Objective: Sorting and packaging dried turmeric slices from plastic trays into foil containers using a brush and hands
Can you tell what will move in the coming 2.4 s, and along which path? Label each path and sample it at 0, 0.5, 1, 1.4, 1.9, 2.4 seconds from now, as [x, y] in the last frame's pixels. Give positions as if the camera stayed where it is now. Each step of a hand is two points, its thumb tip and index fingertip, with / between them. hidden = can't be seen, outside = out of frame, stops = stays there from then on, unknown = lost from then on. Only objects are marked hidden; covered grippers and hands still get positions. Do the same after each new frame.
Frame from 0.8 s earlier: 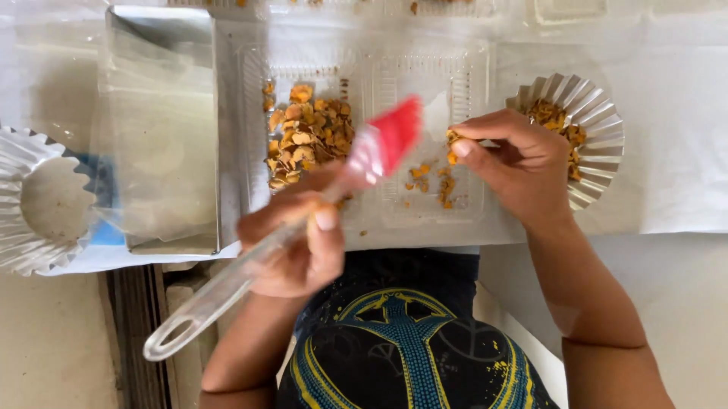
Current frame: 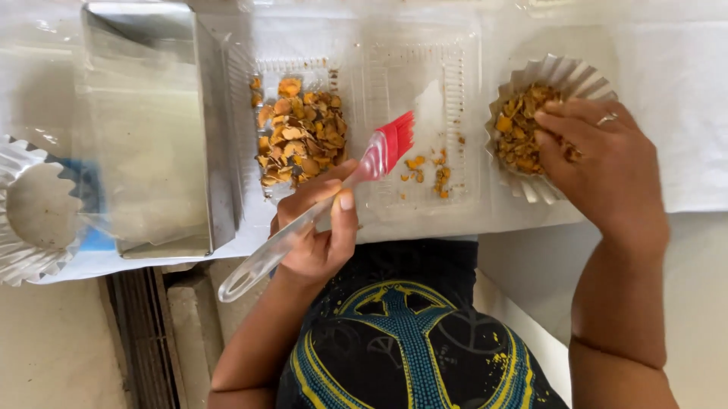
red silicone brush with clear handle: [320, 208] [328, 214] [325, 212] [329, 212] [324, 213] [318, 240]
left hand: [347, 199]/[328, 185] [352, 201]/[338, 188] [350, 199]/[335, 185] [354, 202]/[339, 188] [348, 197]/[338, 185] [347, 231]/[341, 214]
right hand: [550, 126]/[544, 110] [441, 192]/[443, 139] [461, 156]/[437, 139] [456, 153]/[439, 151] [414, 183]/[398, 172] [433, 151]/[425, 142]

